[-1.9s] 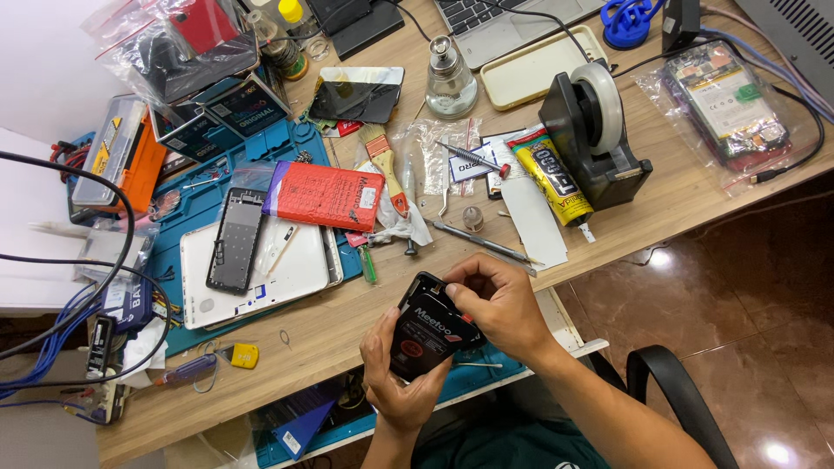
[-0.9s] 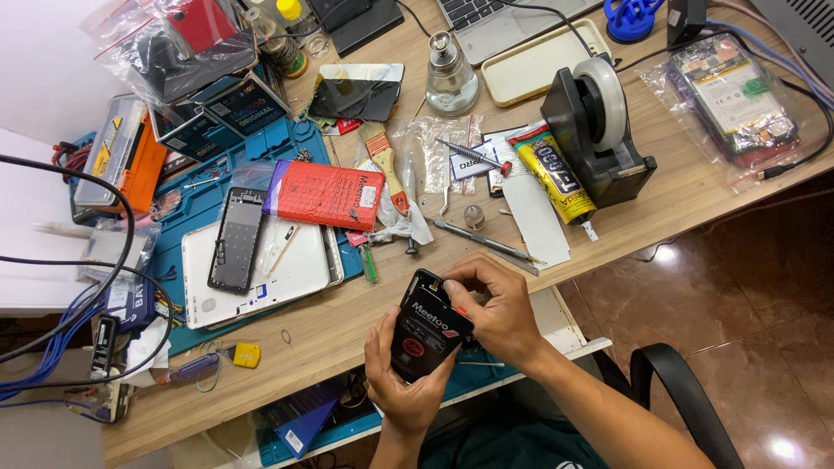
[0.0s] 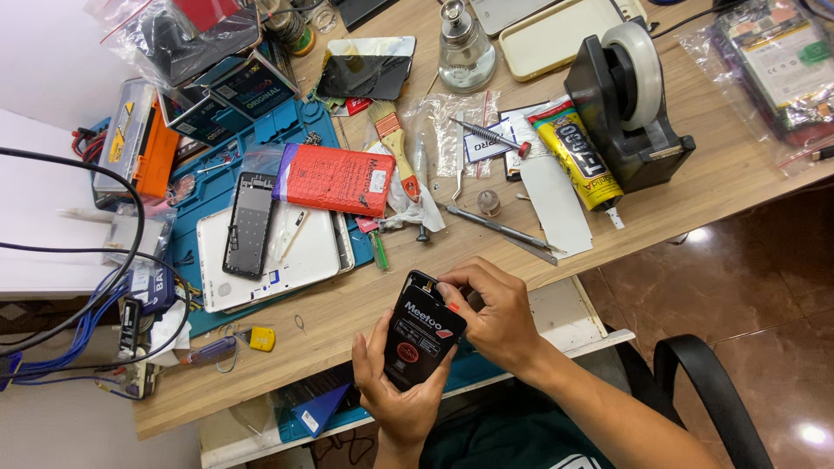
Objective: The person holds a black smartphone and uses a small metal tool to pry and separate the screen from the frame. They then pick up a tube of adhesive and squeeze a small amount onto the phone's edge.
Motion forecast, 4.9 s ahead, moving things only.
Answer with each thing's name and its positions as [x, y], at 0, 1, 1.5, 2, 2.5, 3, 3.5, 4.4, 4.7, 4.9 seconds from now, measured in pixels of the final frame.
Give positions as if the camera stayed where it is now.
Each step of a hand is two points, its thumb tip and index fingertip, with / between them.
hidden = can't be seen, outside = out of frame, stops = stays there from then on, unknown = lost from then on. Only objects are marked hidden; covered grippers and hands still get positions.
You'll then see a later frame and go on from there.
black smartphone with Meetoo screen: [418, 332] [422, 334] [416, 321] [426, 295] [428, 295] [429, 294] [418, 298] stops
tiny thin metal piece: hidden hidden [485, 272] [504, 283] [509, 289] [508, 295] [500, 303] [446, 292] stops
left hand: [454, 346]/[357, 339] [459, 344]/[365, 340] [445, 335]/[364, 315] [451, 325]/[392, 269] [460, 334]/[404, 269] [463, 331]/[403, 269] [464, 325]/[451, 298] [437, 285]/[449, 290] [442, 289]/[453, 295] [441, 293]/[454, 297]
right hand: [442, 285]/[439, 286] [448, 284]/[453, 285] [496, 270]/[492, 277] [515, 282]/[514, 290] [521, 288]/[518, 297] [519, 297]/[516, 302] [505, 304]/[504, 315] [451, 301]/[453, 290] [453, 302]/[453, 293] [452, 305]/[454, 298]

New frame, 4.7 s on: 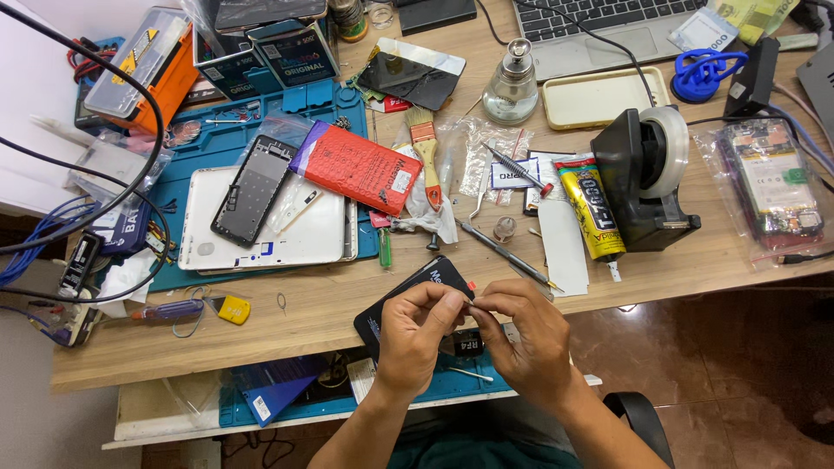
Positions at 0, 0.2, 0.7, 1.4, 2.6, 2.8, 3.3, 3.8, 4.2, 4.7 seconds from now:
tiny thin metal piece: [468, 302] [468, 306] [470, 307] [472, 314] [491, 327] [496, 325] [490, 328] [486, 335] [494, 324] [493, 325]
left hand: [459, 297]/[467, 305] [458, 300]/[467, 307] [445, 293]/[462, 305] [466, 314]/[470, 306] [487, 334]/[487, 334] [495, 336]/[496, 334] [482, 331]/[486, 333] [477, 328]/[481, 335] [476, 317]/[485, 328] [482, 317]/[493, 327]
right hand: [476, 310]/[479, 302] [473, 313]/[478, 307] [480, 314]/[481, 308] [481, 318]/[483, 317] [501, 333]/[500, 322] [509, 335]/[505, 329] [501, 334]/[499, 332] [498, 341]/[497, 335] [510, 332]/[508, 329] [502, 337]/[502, 334]

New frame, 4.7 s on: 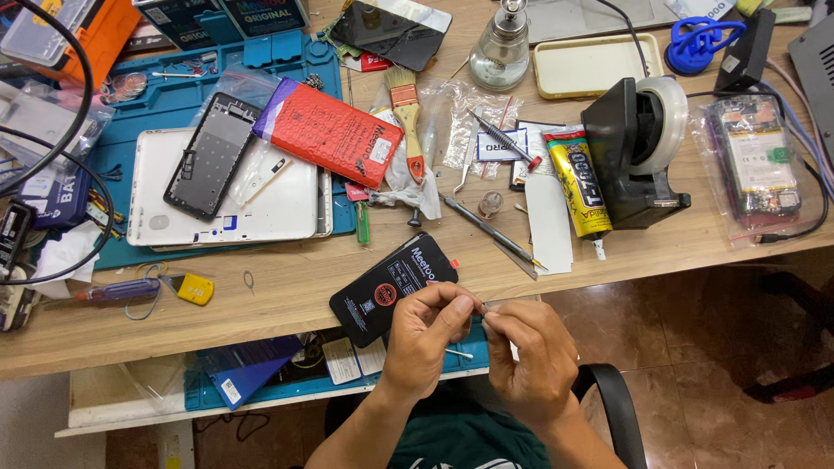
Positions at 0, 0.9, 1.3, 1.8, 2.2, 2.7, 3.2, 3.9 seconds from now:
black smartphone with Meetoo screen: [392, 288] [392, 288] [392, 288] [392, 288] [392, 288] [392, 288] [403, 285] [408, 282]
tiny thin metal piece: [481, 309] [485, 314] [488, 320] [490, 324] [486, 320] [480, 314] [464, 295] [456, 287]
left hand: [468, 299]/[479, 310] [474, 309]/[481, 316] [477, 312]/[484, 321] [478, 315]/[488, 323] [474, 309]/[482, 322] [468, 308]/[475, 310] [422, 328]/[384, 252] [426, 315]/[395, 253]
right hand: [491, 322]/[492, 319] [487, 331]/[493, 325] [492, 338]/[496, 331] [491, 340]/[501, 334] [491, 336]/[495, 331] [488, 328]/[491, 323] [472, 300]/[469, 296] [467, 291]/[460, 288]

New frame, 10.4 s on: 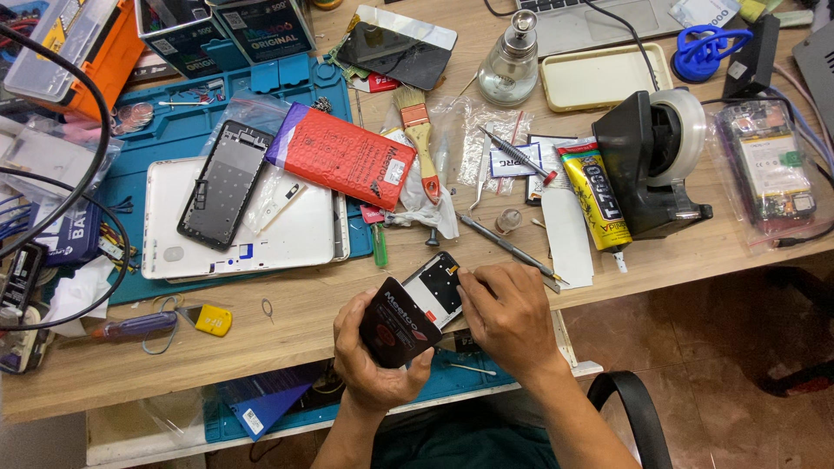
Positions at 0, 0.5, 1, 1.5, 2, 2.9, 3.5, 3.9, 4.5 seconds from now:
right hand: [463, 284]/[461, 274] [450, 299]/[459, 273] [451, 297]/[458, 273] [444, 305]/[457, 273] [445, 308]/[459, 270] [465, 277]/[463, 270] [468, 283]/[464, 276] stops

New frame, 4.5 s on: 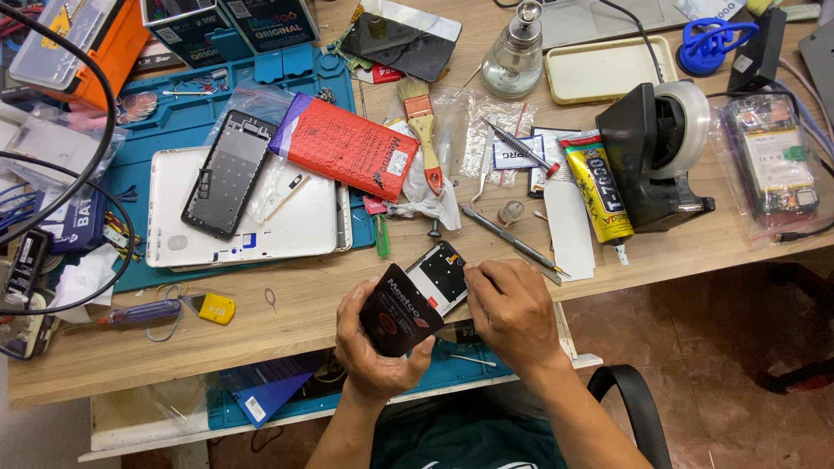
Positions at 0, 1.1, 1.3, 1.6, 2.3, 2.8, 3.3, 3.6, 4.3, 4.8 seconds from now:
right hand: [471, 279]/[466, 268] [466, 267]/[468, 263] [468, 264]/[470, 267] [468, 261]/[472, 270] [475, 262]/[476, 264] [476, 263]/[476, 263] [473, 264]/[475, 265] stops

